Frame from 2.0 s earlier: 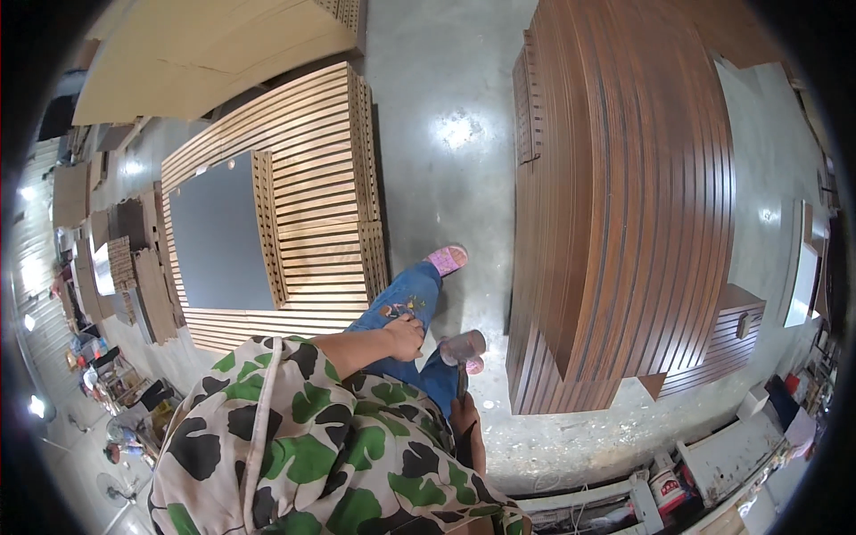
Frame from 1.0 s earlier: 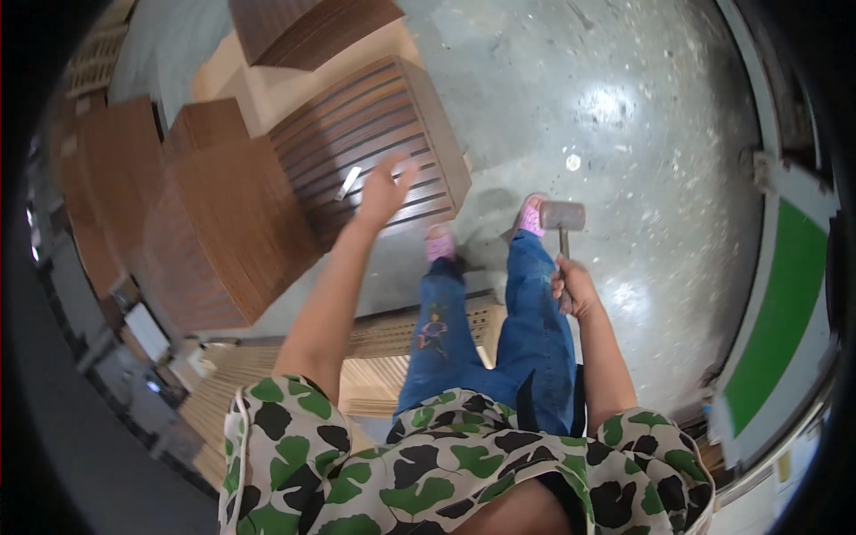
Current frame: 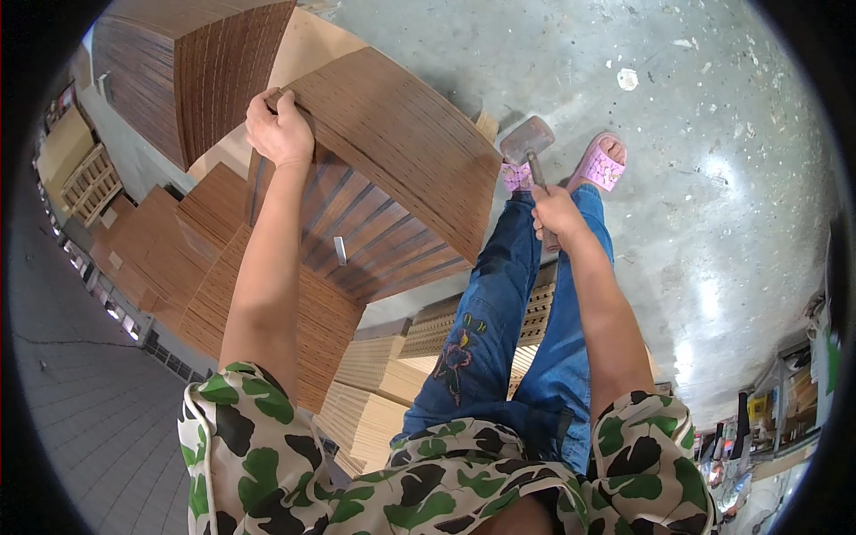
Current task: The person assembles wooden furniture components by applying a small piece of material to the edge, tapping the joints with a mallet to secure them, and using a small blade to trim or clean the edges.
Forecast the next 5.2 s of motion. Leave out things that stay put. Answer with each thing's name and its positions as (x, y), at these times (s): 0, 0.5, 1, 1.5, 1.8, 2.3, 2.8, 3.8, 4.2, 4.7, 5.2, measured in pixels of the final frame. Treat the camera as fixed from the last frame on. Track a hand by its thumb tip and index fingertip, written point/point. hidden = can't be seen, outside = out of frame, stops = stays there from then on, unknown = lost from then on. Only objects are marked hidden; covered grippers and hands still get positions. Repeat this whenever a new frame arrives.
rubber mallet: (538, 174) (543, 175) (529, 193) (539, 200) (536, 225) (522, 261) (529, 273) (515, 328) (482, 330) (491, 335) (506, 306)
left hand: (287, 93)/(279, 92) (286, 94)/(277, 93) (287, 91)/(278, 91) (286, 91)/(279, 91) (285, 91)/(278, 90) (284, 92)/(278, 92) (289, 92)/(282, 91) (302, 63)/(312, 73) (292, 48)/(309, 67) (292, 48)/(310, 68) (300, 28)/(313, 60)
right hand: (531, 188)/(532, 199) (532, 197)/(534, 210) (524, 215)/(528, 226) (532, 234)/(534, 237) (530, 261)/(528, 257) (520, 307)/(520, 298) (520, 325)/(524, 308) (509, 344)/(500, 346) (472, 350)/(460, 350) (482, 352)/(467, 352) (501, 318)/(485, 317)

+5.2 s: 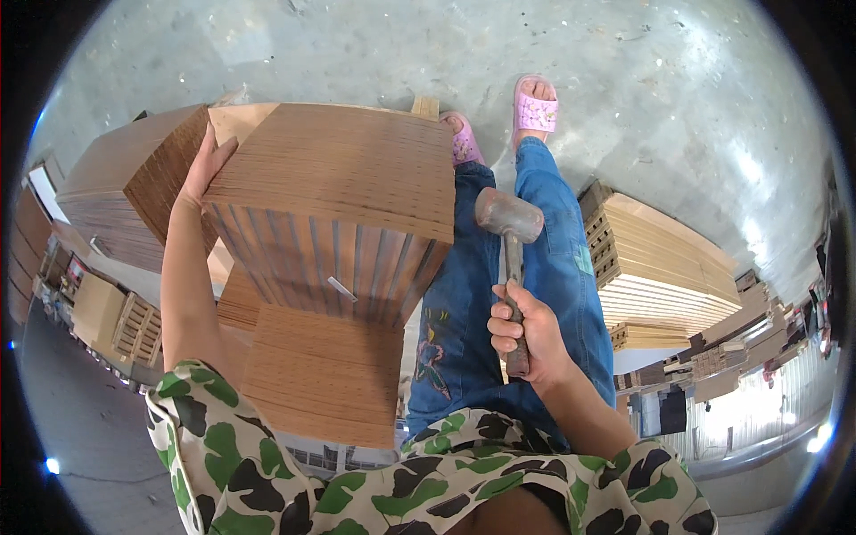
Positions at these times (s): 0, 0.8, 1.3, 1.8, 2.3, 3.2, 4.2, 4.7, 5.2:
rubber mallet: (514, 267) (501, 247) (512, 222) (509, 206) (499, 195) (493, 181) (505, 167) (491, 171) (492, 197)
left hand: (210, 127)/(243, 142) (230, 128)/(258, 141) (241, 125)/(266, 139) (231, 113)/(246, 132) (258, 109)/(282, 126) (262, 105)/(290, 120) (272, 105)/(295, 122) (270, 105)/(295, 122) (263, 110)/(282, 127)
right hand: (513, 282)/(498, 290) (501, 261)/(489, 272) (511, 235)/(498, 245) (510, 220)/(499, 231) (497, 207)/(486, 218) (498, 192)/(485, 205) (501, 173)/(491, 187) (487, 183)/(482, 196) (492, 212)/(484, 224)

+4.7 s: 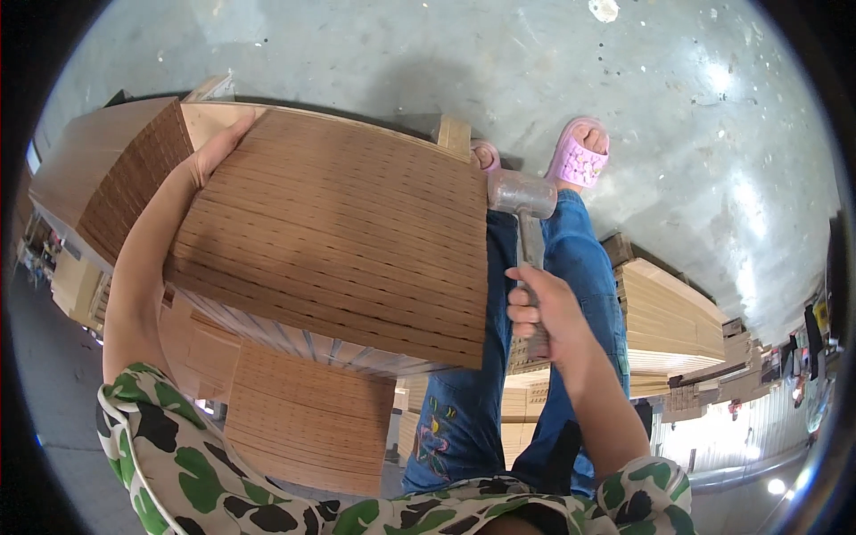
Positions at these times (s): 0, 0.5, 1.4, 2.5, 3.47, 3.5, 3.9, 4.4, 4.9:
rubber mallet: (530, 249) (527, 288) (534, 331) (534, 400) (516, 442) (516, 445) (445, 423) (293, 328) (311, 338)
left hand: (256, 107)/(286, 130) (245, 113)/(269, 134) (222, 142)/(259, 159) (177, 173)/(224, 180) (169, 170)/(212, 162) (169, 169)/(212, 162) (193, 287)/(199, 274) (358, 330)/(349, 330) (354, 326)/(350, 328)
right hand: (522, 265)/(511, 276) (525, 310)/(511, 318) (529, 353)/(509, 360) (536, 405)/(513, 410) (534, 439)/(506, 442) (537, 439)/(508, 442) (475, 462)/(484, 448) (367, 348)/(346, 327) (440, 398)/(438, 378)

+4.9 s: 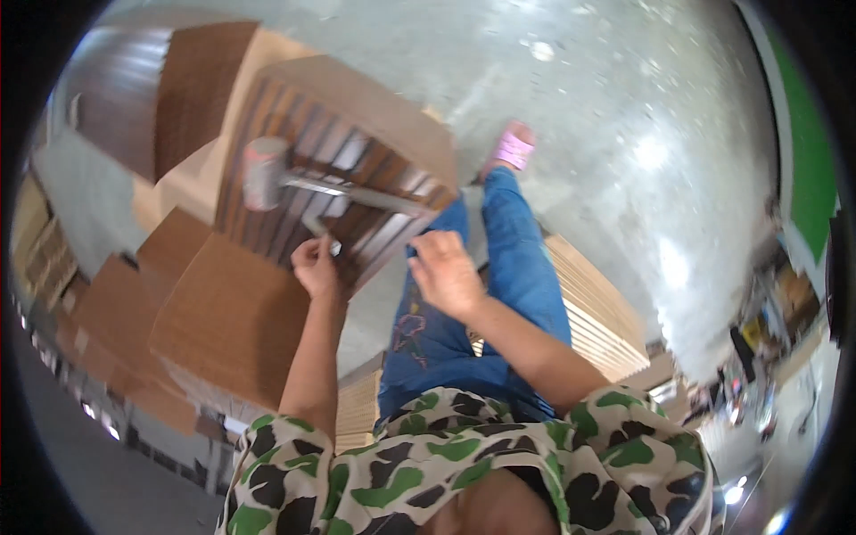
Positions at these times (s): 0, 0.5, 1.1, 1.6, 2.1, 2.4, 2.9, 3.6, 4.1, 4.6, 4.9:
small metal blade: (321, 234) (488, 298) (521, 312) (514, 327) (506, 276) (511, 270) (503, 221) (455, 130) (453, 130) (461, 132) (455, 162)
left hand: (328, 237)/(322, 241) (448, 318)/(442, 305) (476, 382)/(465, 381) (454, 343)/(441, 342) (447, 302)/(441, 296) (451, 295)/(444, 296) (401, 223)/(358, 211) (393, 230)/(360, 215) (394, 231)/(362, 215) (397, 229)/(366, 211) (390, 237)/(357, 222)
right hand: (416, 264)/(417, 242) (468, 304)/(461, 296) (501, 316)/(501, 315) (508, 336)/(511, 337) (508, 287)/(512, 287) (509, 271)/(513, 272) (491, 215)/(492, 210) (448, 132)/(447, 129) (446, 133)/(445, 130) (457, 133)/(456, 128) (447, 166)/(444, 166)

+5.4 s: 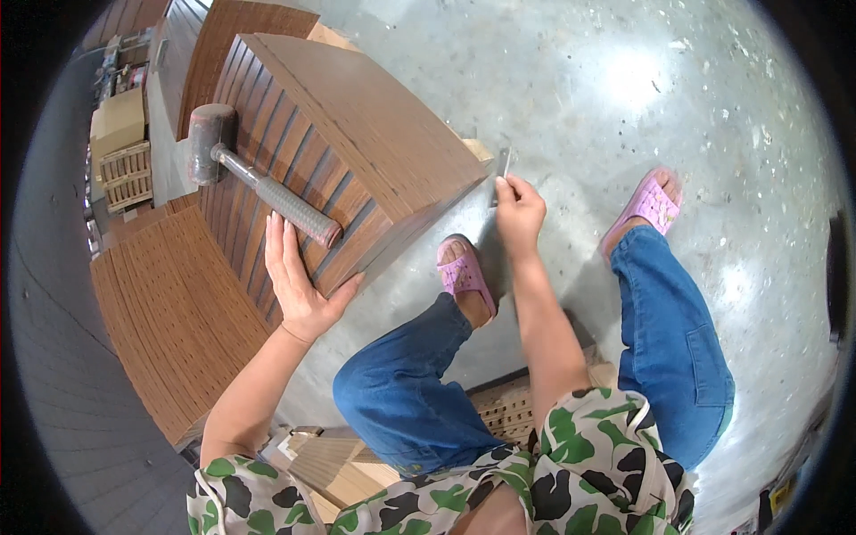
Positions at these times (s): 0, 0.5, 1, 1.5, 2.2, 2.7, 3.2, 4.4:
small metal blade: (503, 171) (493, 170) (436, 193) (444, 194) (446, 195) (418, 196) (500, 178) (484, 169)
right hand: (498, 182)/(499, 181) (497, 182)/(497, 178) (444, 213)/(446, 209) (454, 208)/(454, 202) (454, 209)/(454, 198) (430, 219)/(432, 208) (500, 184)/(501, 182) (486, 181)/(488, 176)

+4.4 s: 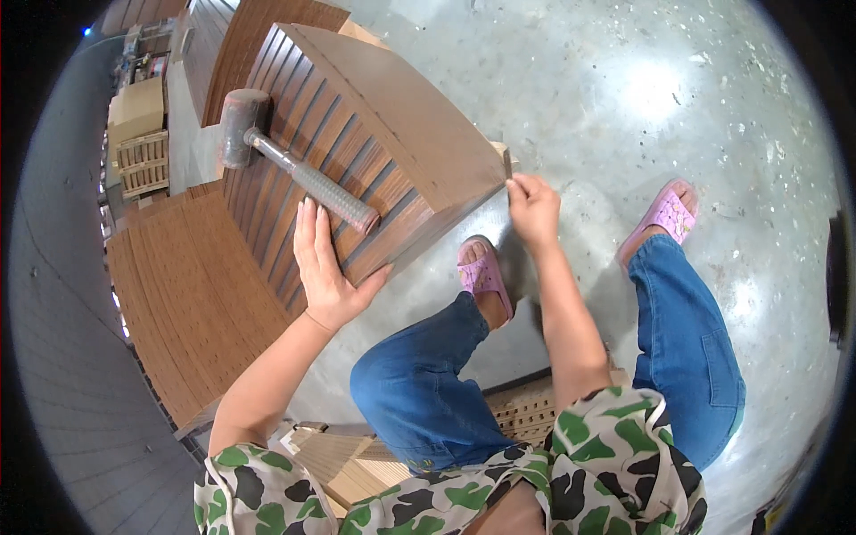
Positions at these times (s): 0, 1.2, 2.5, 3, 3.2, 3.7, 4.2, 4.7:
small metal blade: (508, 170) (400, 204) (506, 173) (410, 225) (484, 171) (521, 177) (498, 179) (453, 206)
left hand: (382, 267)/(322, 209) (367, 266)/(306, 215) (382, 262)/(325, 204) (367, 271)/(306, 217) (384, 261)/(325, 202) (379, 265)/(321, 209) stops
right hand: (510, 182)/(512, 177) (410, 239)/(411, 224) (509, 187)/(508, 183) (424, 245)/(424, 237) (489, 185)/(492, 176) (521, 184)/(523, 182) (494, 191)/(496, 189) (459, 223)/(463, 215)

